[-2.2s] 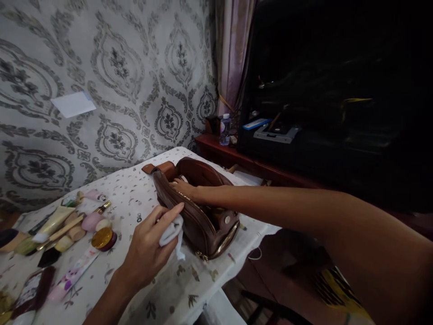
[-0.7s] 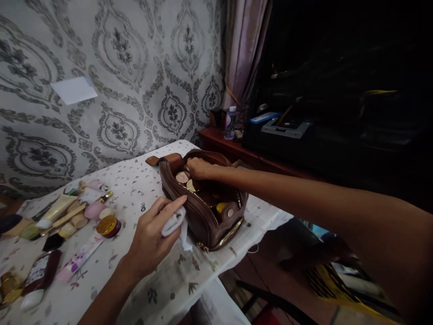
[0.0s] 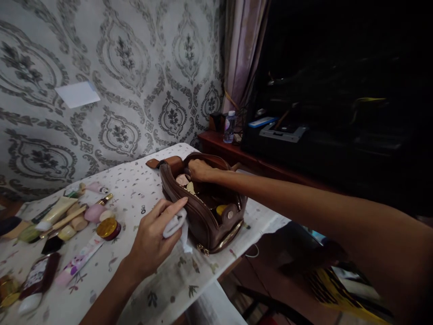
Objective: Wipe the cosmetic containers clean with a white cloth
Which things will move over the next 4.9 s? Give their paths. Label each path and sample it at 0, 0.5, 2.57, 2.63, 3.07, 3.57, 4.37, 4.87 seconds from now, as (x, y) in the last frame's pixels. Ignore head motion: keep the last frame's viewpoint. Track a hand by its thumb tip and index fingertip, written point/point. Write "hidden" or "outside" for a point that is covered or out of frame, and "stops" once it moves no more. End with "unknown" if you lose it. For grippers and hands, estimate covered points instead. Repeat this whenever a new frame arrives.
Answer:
white cloth: (177, 225) (177, 225) (27, 312) (9, 314) (25, 293) (22, 294) (36, 275) (37, 293)
dark red bottle with white cap: (39, 280) (39, 280) (39, 280) (39, 279) (44, 275) (52, 267) (40, 298) (49, 299)
left hand: (178, 219)/(189, 198) (177, 220)/(188, 199) (32, 304)/(37, 287) (9, 311)/(13, 294) (23, 304)/(34, 281) (27, 293)/(32, 280) (20, 278)/(21, 268) (29, 297)/(38, 280)
right hand: (192, 178)/(191, 173) (182, 181)/(186, 166) unknown

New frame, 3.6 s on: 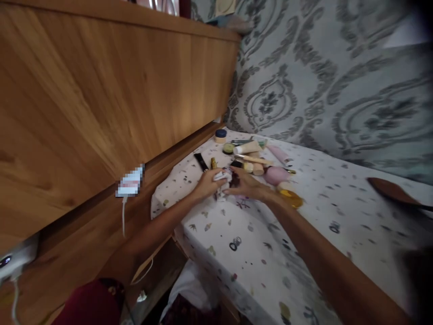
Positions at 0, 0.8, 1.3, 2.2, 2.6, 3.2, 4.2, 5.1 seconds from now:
white cloth: (223, 179) (227, 175) (230, 188) (222, 171) (221, 170) (229, 174) (234, 141) (255, 178)
dark red bottle with white cap: (233, 180) (222, 188) (227, 195) (229, 191) (232, 186) (244, 189) stops
left hand: (225, 181)/(228, 177) (223, 169)/(224, 164) (228, 185)/(234, 181) (226, 172)/(224, 173) (225, 171)/(225, 169) (234, 174)/(236, 172) (241, 144)/(239, 145) unknown
right hand: (224, 191)/(226, 168) (224, 197)/(235, 174) (223, 198)/(233, 193) (231, 199)/(234, 193) (240, 198)/(239, 185) (295, 201)/(297, 189) (275, 200)/(277, 192) (284, 201)/(286, 191)

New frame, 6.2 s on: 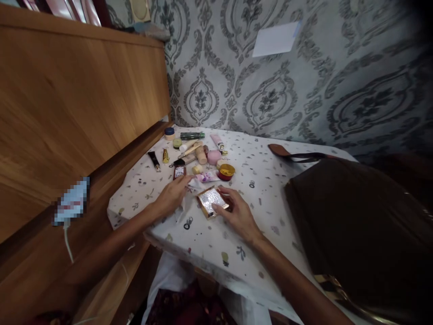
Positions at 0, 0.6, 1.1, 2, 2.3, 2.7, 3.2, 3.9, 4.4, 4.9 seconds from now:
white cloth: (185, 199) (222, 198) (200, 188) (203, 183) (197, 188) (189, 193) (202, 193) (201, 198) (219, 204) (207, 197)
square gold compact with glitter lid: (212, 201) (220, 205) (215, 203) (206, 199) (211, 201) (205, 199) (218, 201) (223, 201) (236, 193) (226, 195)
left hand: (187, 187)/(196, 180) (219, 202)/(221, 187) (198, 186)/(205, 187) (202, 185)/(213, 175) (205, 196)/(218, 194) (190, 193)/(197, 187) (199, 193)/(207, 188) (200, 196)/(207, 192) (219, 201)/(229, 197) (210, 192)/(213, 189)
right hand: (213, 203)/(216, 189) (207, 213)/(223, 177) unknown

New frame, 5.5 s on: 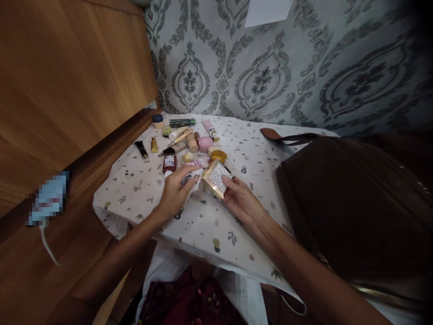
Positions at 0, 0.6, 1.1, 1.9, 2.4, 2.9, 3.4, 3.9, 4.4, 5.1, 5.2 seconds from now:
white cloth: (194, 179) (194, 178) (199, 181) (207, 169) (204, 171) (204, 171) (196, 172) (199, 171) (200, 178) (200, 170) (196, 165)
square gold compact with glitter lid: (218, 179) (213, 184) (222, 179) (208, 196) (213, 192) (210, 197) (218, 185) (219, 177) (222, 177) (220, 177) (216, 178)
left hand: (198, 176)/(203, 168) (196, 177)/(203, 166) (196, 178)/(205, 176) (204, 172)/(214, 161) (204, 180)/(214, 164) (207, 173)/(216, 169) (201, 173)/(206, 167) (202, 170)/(209, 162) (203, 176)/(210, 166) (202, 169)/(207, 159) (199, 166)/(205, 156)
right hand: (219, 176)/(219, 171) (211, 184)/(210, 172) (224, 172)/(220, 169) (207, 193)/(204, 182) (214, 190)/(208, 175) (211, 190)/(205, 180) (219, 178)/(216, 171) (224, 174)/(219, 167) (223, 175)/(228, 165) (221, 174)/(217, 175) (221, 174)/(216, 179)

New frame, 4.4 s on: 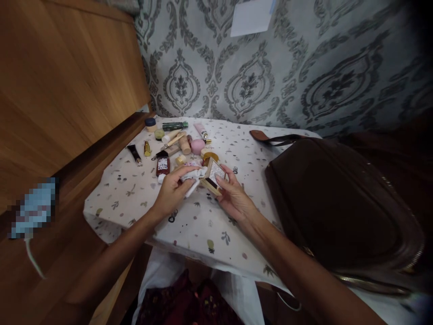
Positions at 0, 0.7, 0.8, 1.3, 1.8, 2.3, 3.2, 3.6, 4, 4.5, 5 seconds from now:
white cloth: (193, 180) (192, 172) (189, 167) (186, 172) (187, 178) (191, 173) (185, 175) (198, 186) (193, 180) (196, 178) (210, 185)
square gold compact with glitter lid: (214, 179) (211, 178) (208, 179) (204, 184) (210, 177) (208, 182) (208, 180) (217, 175) (214, 176) (211, 176) (207, 170)
left hand: (195, 178)/(202, 168) (194, 171)/(199, 161) (191, 168)/(197, 159) (187, 171)/(194, 162) (189, 176)/(195, 166) (189, 174)/(197, 164) (187, 174)/(193, 162) (196, 187)/(206, 177) (193, 180)/(200, 170) (194, 179)/(203, 169) (204, 191)/(220, 183)
right hand: (214, 177)/(219, 166) (213, 175)/(209, 177) (212, 176)/(208, 181) (208, 181)/(204, 175) (212, 177)/(213, 170) (206, 182)/(203, 176) (206, 185)/(207, 174) (216, 174)/(216, 169) (218, 172)/(217, 169) (211, 179)/(213, 174) (220, 174)/(210, 178)

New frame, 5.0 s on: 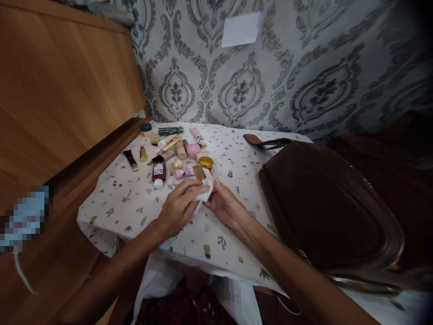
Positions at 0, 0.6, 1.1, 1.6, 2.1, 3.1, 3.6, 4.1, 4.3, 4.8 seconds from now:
white cloth: (204, 190) (203, 195) (197, 182) (197, 183) (197, 189) (205, 190) (200, 189) (195, 181) (197, 186) (189, 183)
square gold compact with glitter lid: (201, 175) (209, 181) (209, 189) (210, 185) (213, 180) (219, 183) (216, 177) (204, 188) (207, 189) (210, 179)
left hand: (199, 196)/(214, 187) (202, 194)/(214, 184) (196, 181)/(200, 174) (197, 181)/(201, 174) (196, 188)/(202, 181) (198, 191)/(206, 181) (197, 187)/(204, 177) (190, 181)/(202, 177) (192, 182)/(206, 178) (190, 180)/(195, 174)
right hand: (214, 179)/(205, 182) (213, 188)/(203, 180) (216, 187)/(202, 186) (223, 172)/(202, 177) (226, 168)/(203, 177) (226, 166)/(207, 173) (227, 170)/(211, 172) (196, 198)/(199, 171) (198, 195)/(201, 171) (220, 171)/(209, 169)

